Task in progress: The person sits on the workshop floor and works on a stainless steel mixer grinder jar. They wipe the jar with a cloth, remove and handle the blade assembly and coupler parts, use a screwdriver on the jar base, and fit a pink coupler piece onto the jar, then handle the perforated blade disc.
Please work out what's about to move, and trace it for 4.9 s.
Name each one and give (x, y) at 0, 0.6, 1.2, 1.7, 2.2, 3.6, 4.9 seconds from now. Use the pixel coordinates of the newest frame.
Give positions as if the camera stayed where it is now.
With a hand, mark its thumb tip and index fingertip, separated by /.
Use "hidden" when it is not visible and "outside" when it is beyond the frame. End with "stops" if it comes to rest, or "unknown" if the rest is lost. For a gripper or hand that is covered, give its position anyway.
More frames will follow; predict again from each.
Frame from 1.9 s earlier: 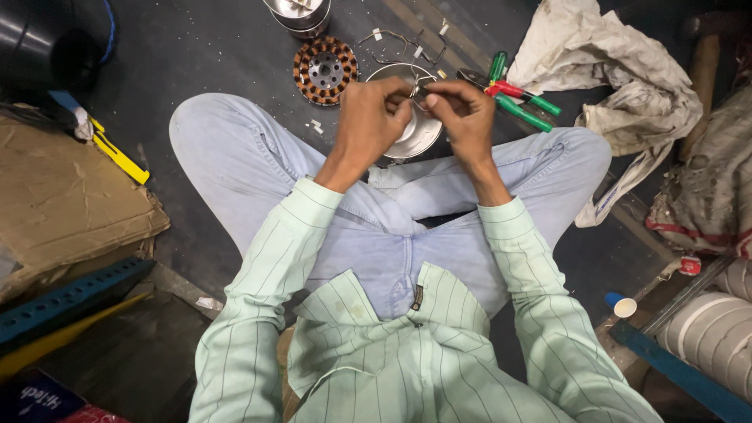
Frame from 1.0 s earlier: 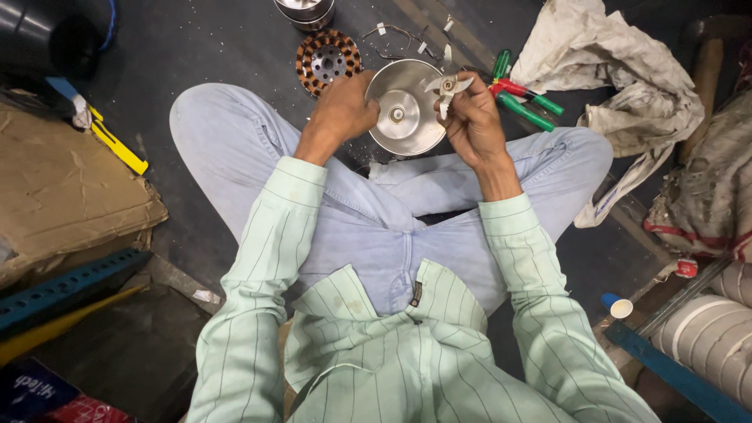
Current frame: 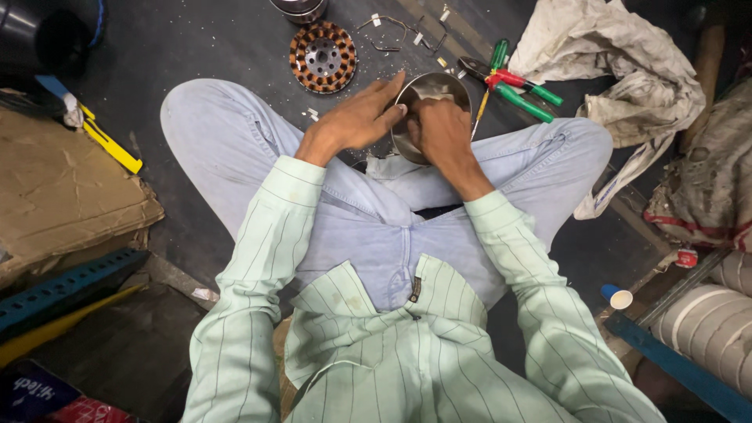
stainless steel mixer jar with pink base: (430, 115) (451, 105) (460, 104) (461, 99) (460, 99) (445, 129) (453, 105)
left hand: (400, 110)/(398, 71) (376, 67)/(369, 38) (441, 126)/(427, 59) (439, 120)/(411, 81) (438, 113)/(417, 47) (382, 120)/(389, 92) (401, 59)/(394, 56)
right hand: (412, 122)/(416, 115) (426, 116)/(431, 98) (420, 109)/(435, 65) (425, 108)/(448, 64) (435, 106)/(447, 65) (429, 125)/(438, 92) (421, 105)/(430, 69)

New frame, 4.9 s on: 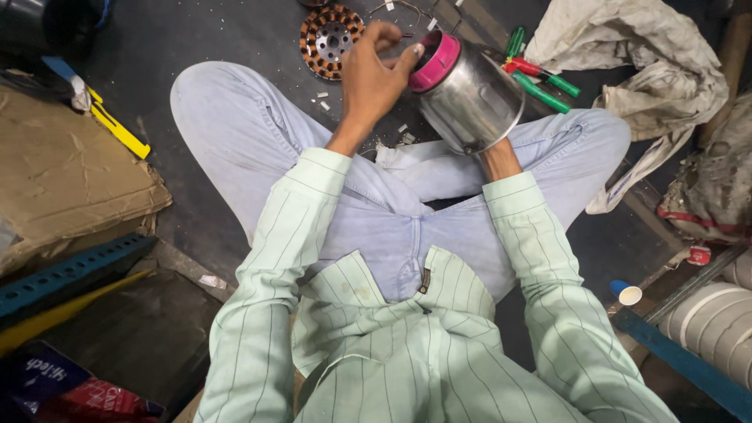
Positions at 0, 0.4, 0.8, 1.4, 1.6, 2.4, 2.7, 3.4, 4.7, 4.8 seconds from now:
stainless steel mixer jar with pink base: (468, 93) (473, 95) (470, 92) (466, 93) (465, 93) (449, 101) (438, 85) (440, 84) stops
left hand: (416, 44)/(408, 41) (465, 105)/(442, 44) (468, 101)/(432, 26) (464, 95)/(429, 29) (460, 93)/(426, 31) (399, 49)/(412, 58) (386, 38)/(413, 43) (390, 43)/(416, 49) stops
right hand: (434, 92)/(445, 56) (439, 88)/(450, 55) (443, 84)/(456, 49) (431, 88)/(448, 48) (431, 83)/(448, 45) (435, 97)/(436, 67) (450, 84)/(454, 44) (423, 88)/(420, 61) (436, 82)/(430, 63) (431, 81)/(433, 69)

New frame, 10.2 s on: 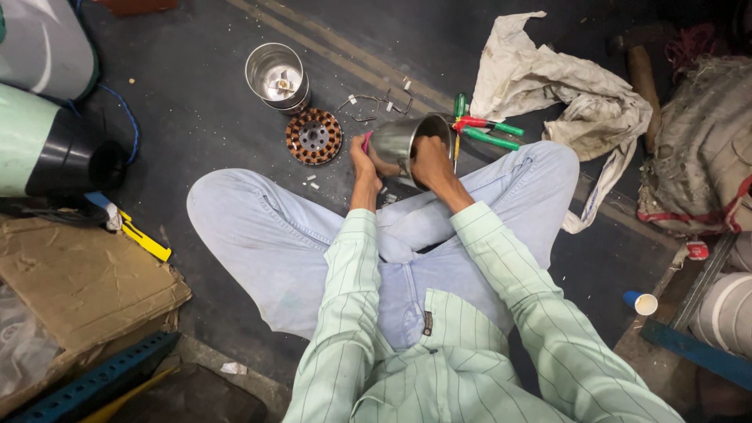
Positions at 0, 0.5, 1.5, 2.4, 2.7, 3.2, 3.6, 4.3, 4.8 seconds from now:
stainless steel mixer jar with pink base: (410, 147) (410, 147) (410, 153) (439, 163) (448, 168) (445, 159) (438, 159) stops
left hand: (358, 123)/(375, 123) (360, 120)/(377, 128) (372, 110)/(381, 127) (398, 116)/(398, 128) (409, 127)/(404, 130) (403, 119)/(397, 128) (395, 116)/(390, 125) stops
right hand: (400, 147)/(409, 139) (410, 130)/(403, 126) (402, 132)/(397, 126) (432, 144)/(421, 137) (444, 145)/(428, 140) (439, 137)/(425, 134) (433, 136)/(419, 135) (433, 139)/(420, 138) (424, 132)/(411, 133)

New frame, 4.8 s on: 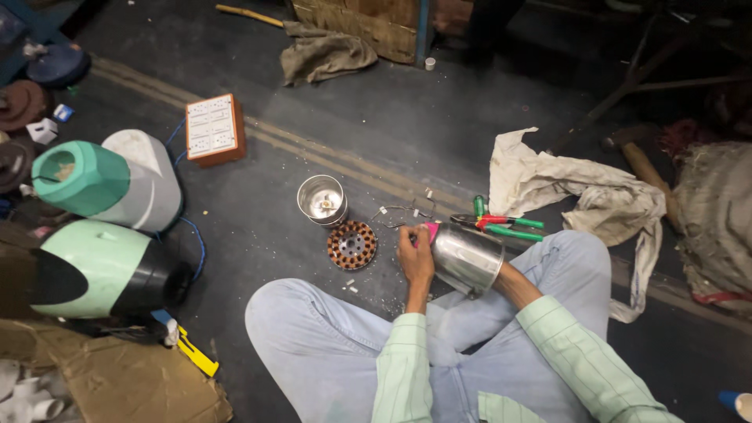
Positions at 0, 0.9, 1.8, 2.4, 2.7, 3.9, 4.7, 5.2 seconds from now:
right hand: (452, 233)/(439, 235) (464, 238)/(452, 237) (450, 241)/(443, 235) (456, 240)/(444, 231) (452, 247)/(444, 237) (453, 253)/(453, 248) stops

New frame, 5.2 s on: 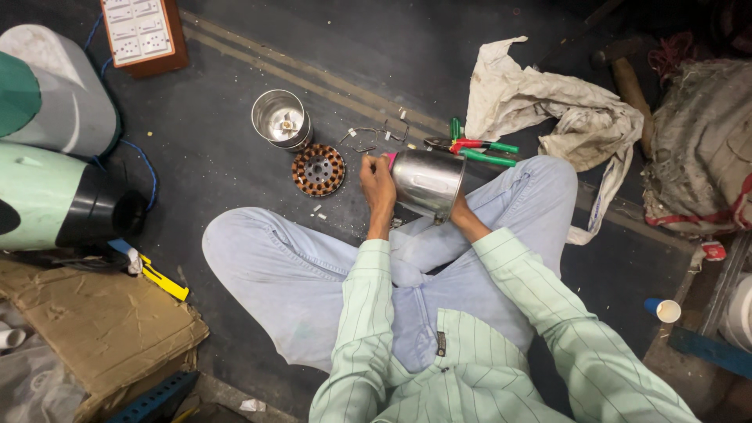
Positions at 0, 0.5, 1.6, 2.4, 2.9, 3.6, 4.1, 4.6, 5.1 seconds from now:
stainless steel mixer jar with pink base: (425, 182) (427, 185) (428, 181) (422, 172) (426, 181) (423, 184) (427, 182) (402, 172) (373, 169)
red and green handled pliers: (471, 149) (471, 149) (471, 149) (471, 149) (471, 149) (471, 149) (471, 149) (471, 149) (456, 145)
left hand: (383, 149)/(383, 163) (386, 152)/(385, 160) (388, 155)/(390, 152) (370, 155)/(375, 161) (383, 157)/(383, 158) (380, 153)/(381, 152) (385, 154)/(386, 153) (351, 143)/(364, 138) (310, 138)/(325, 129)
right hand: (420, 180)/(419, 171) (417, 180)/(413, 169) (409, 174)/(407, 168) (399, 171)/(396, 168) (403, 173)/(399, 171) (397, 173)/(393, 173) (395, 174)/(391, 175) (397, 173)/(392, 175) (469, 164)/(472, 143)

